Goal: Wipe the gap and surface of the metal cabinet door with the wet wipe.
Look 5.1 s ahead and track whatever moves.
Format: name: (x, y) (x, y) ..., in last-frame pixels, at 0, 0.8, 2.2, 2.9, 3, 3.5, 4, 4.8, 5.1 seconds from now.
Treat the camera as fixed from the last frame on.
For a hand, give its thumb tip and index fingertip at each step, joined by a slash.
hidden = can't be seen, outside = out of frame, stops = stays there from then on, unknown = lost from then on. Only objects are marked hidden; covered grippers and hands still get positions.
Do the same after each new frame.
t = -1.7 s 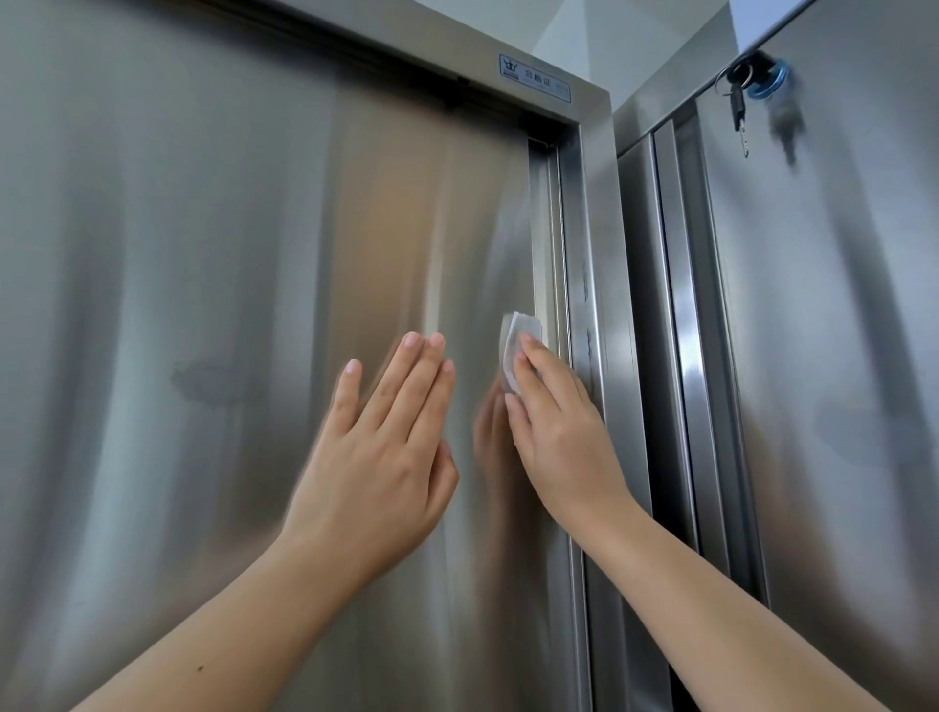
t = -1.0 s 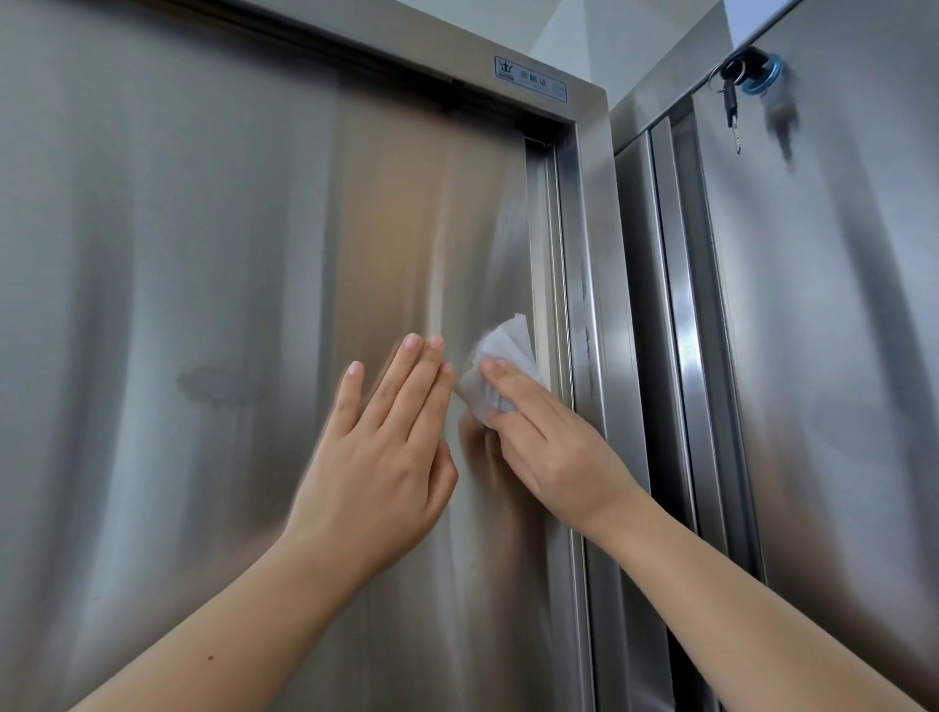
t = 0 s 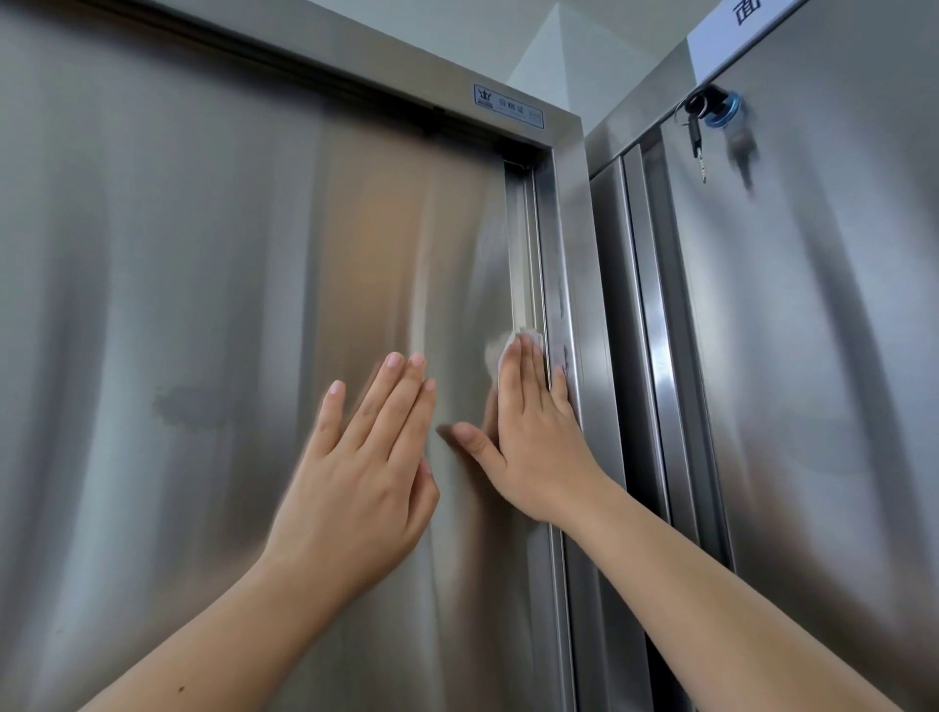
white wet wipe: (521, 357) (515, 293) (527, 278) (525, 225) (526, 229) (524, 205) (524, 209) (536, 338) (537, 401)
left hand: (417, 447)/(415, 379) (432, 393)/(414, 328) (430, 402)/(416, 339) (427, 411)/(409, 347) (426, 411)/(408, 347) (427, 411)/(409, 350) (428, 414)/(409, 350) (445, 437)/(437, 370) (447, 452)/(441, 380)
right hand: (457, 424)/(518, 333) (473, 374)/(503, 260) (488, 322)/(508, 226) (483, 283)/(509, 194) (484, 281)/(512, 200) (483, 235)/(513, 180) (482, 243)/(511, 182) (488, 390)/(519, 303) (486, 455)/(522, 353)

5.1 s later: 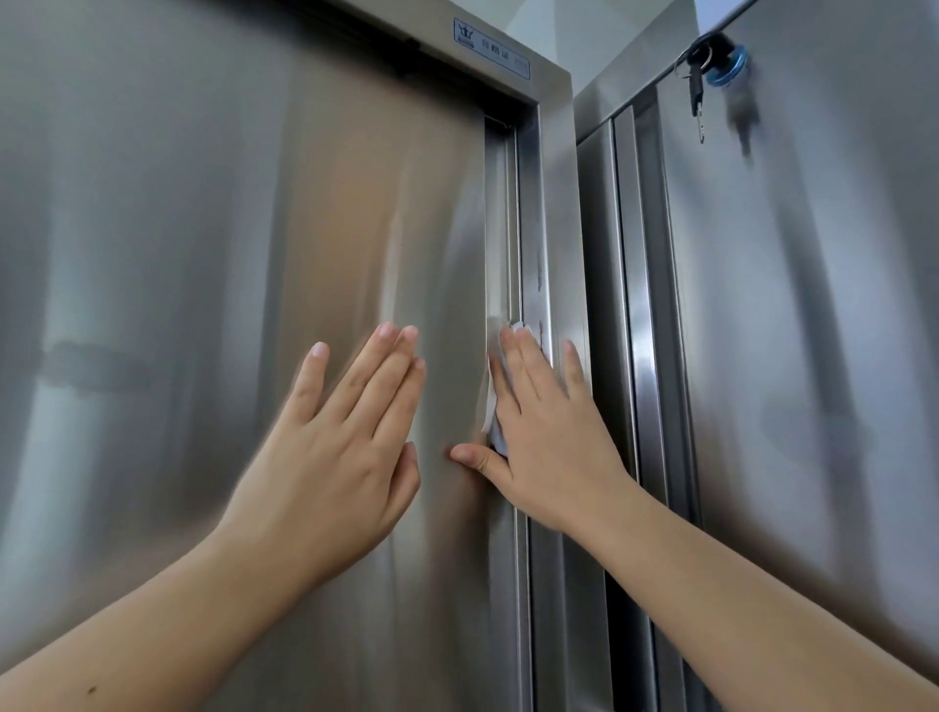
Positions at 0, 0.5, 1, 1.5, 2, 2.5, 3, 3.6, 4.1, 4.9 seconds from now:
white wet wipe: (508, 379) (498, 402) (495, 426) (505, 525) (502, 591) (509, 664) outside outside outside outside
left hand: (405, 431)/(401, 352) (406, 433)/(400, 353) (407, 436)/(403, 353) (408, 495)/(415, 411) (401, 629)/(412, 524) (403, 698)/(428, 586) outside/(438, 635) outside/(436, 659) outside/(441, 670) outside/(444, 704)
right hand: (448, 437)/(494, 327) (442, 455)/(494, 342) (438, 478)/(503, 373) (437, 601)/(508, 483) (435, 678)/(512, 539) outside/(512, 624) outside/(514, 672) outside outside outside

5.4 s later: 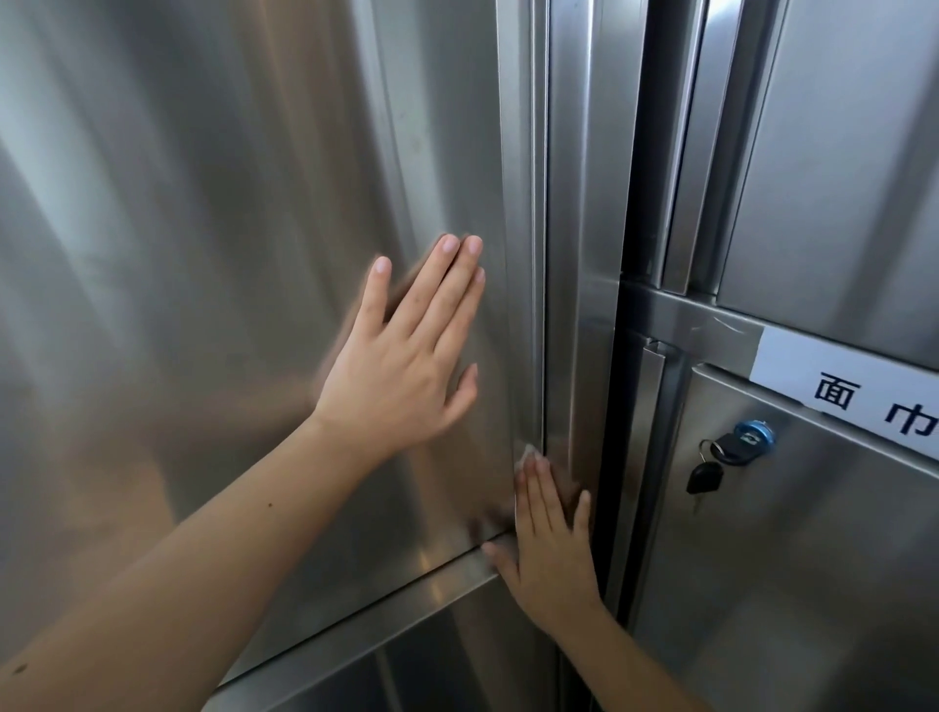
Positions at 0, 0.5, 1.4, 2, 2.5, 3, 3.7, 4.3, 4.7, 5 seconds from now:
white wet wipe: (528, 473) (528, 456) (527, 370) (523, 210) outside outside outside outside outside outside
left hand: (463, 348)/(463, 256) (466, 350)/(466, 256) (455, 326)/(460, 239) (414, 160)/(395, 31) outside outside outside outside outside outside
right hand: (485, 517)/(530, 452) (487, 500)/(529, 464) (477, 424)/(530, 377) (456, 282)/(527, 223) (403, 87)/outside outside outside outside outside outside

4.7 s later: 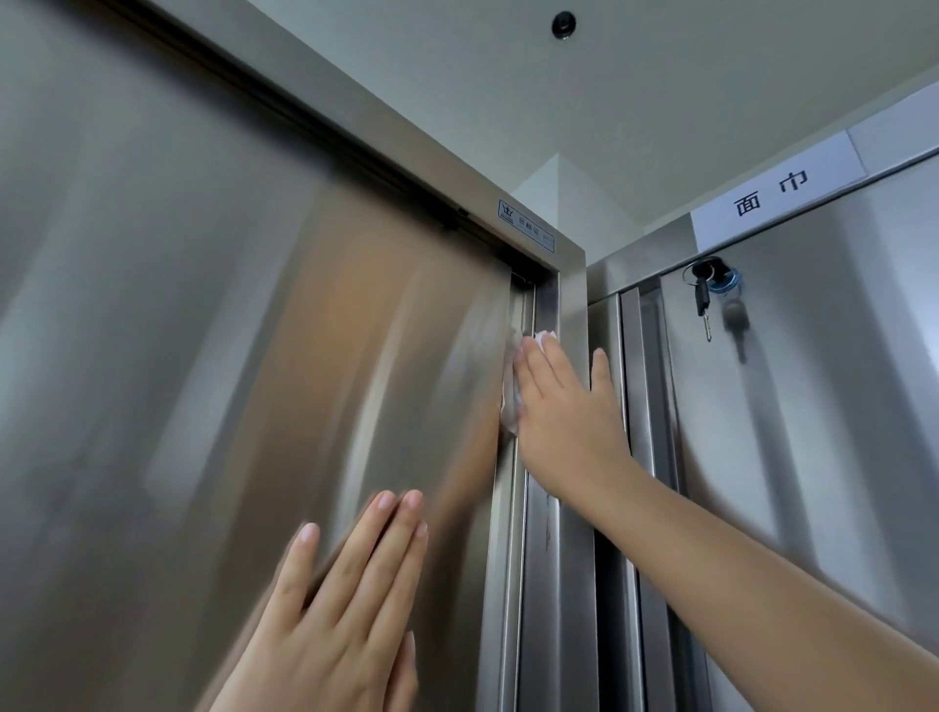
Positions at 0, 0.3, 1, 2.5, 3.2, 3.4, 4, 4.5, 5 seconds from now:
white wet wipe: (522, 376) (529, 327) (521, 517) outside outside outside outside outside outside
left hand: (379, 617)/(399, 518) (385, 622)/(400, 523) (378, 655)/(386, 543) outside outside outside outside outside unknown
right hand: (519, 404)/(519, 339) (523, 336)/(518, 286) (535, 542)/(522, 477) outside outside outside outside unknown

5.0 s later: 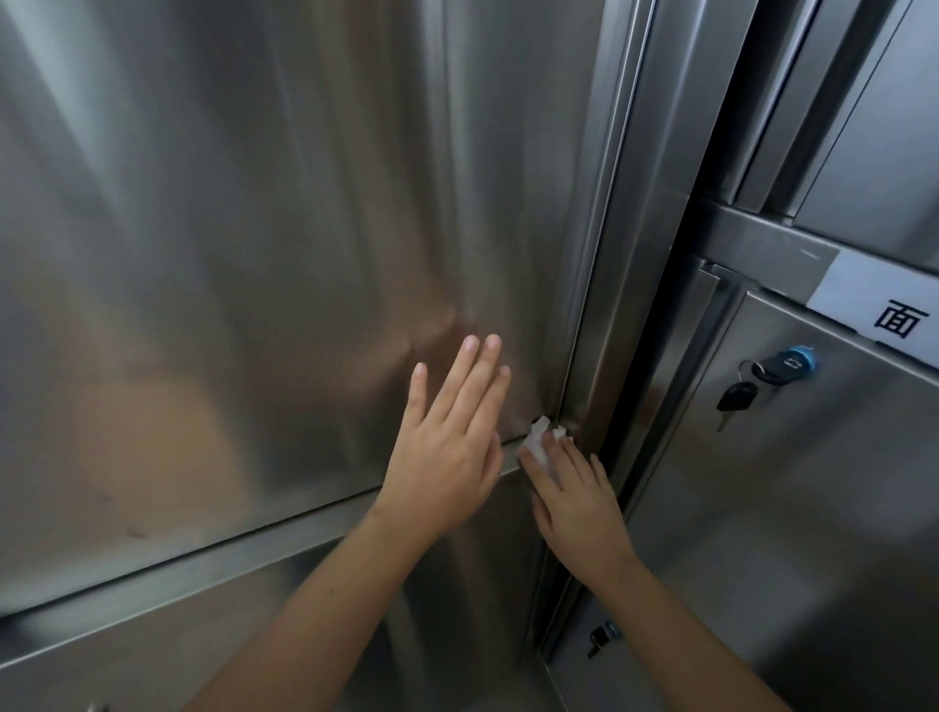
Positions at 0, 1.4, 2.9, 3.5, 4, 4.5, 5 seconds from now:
white wet wipe: (541, 442) (425, 554) hidden hidden hidden hidden hidden
left hand: (485, 420)/(494, 361) (381, 678)/(349, 597) unknown
right hand: (543, 507)/(532, 451) (421, 567)/(416, 548) unknown

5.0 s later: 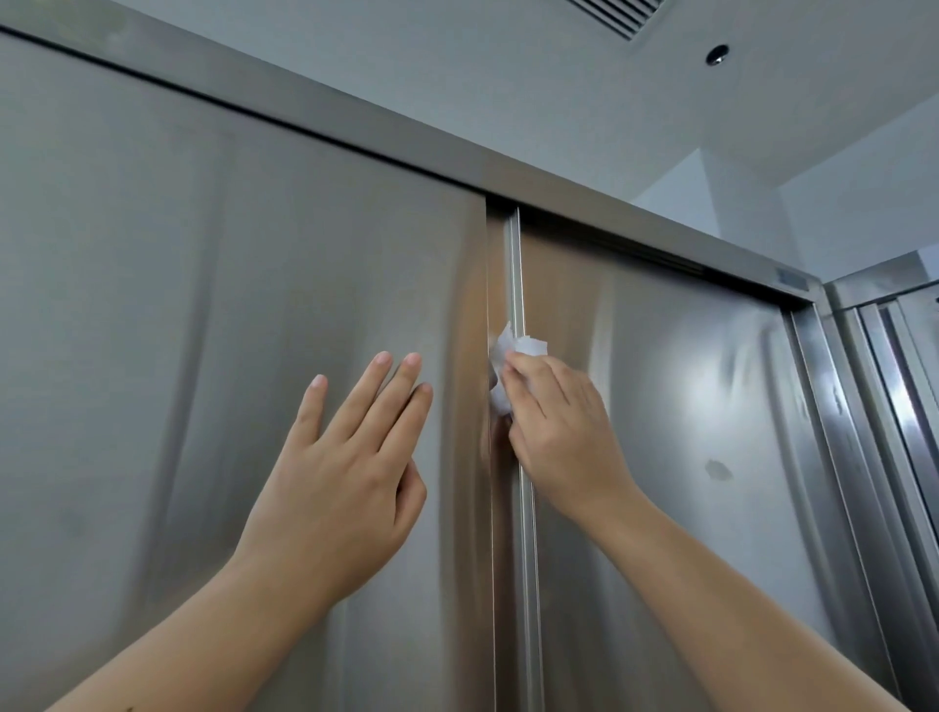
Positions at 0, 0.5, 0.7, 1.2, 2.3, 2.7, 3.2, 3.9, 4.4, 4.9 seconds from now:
white wet wipe: (512, 364) (519, 337) (517, 264) (518, 245) (517, 244) (520, 272) (524, 331) (527, 383) (534, 516) (542, 711)
left hand: (404, 453)/(408, 388) (404, 453)/(409, 388) (404, 455)/(412, 390) (403, 455)/(413, 389) (402, 455)/(411, 388) (404, 456)/(409, 390) (405, 458)/(408, 389) (426, 498)/(432, 424) (457, 659)/(458, 555) outside/(456, 620)
right hand: (530, 409)/(516, 372) (496, 386)/(503, 311) (490, 309)/(507, 248) (493, 277)/(506, 227) (495, 271)/(506, 225) (491, 307)/(510, 256) (495, 370)/(515, 308) (495, 430)/(515, 363) (505, 579)/(520, 493) outside/(524, 692)

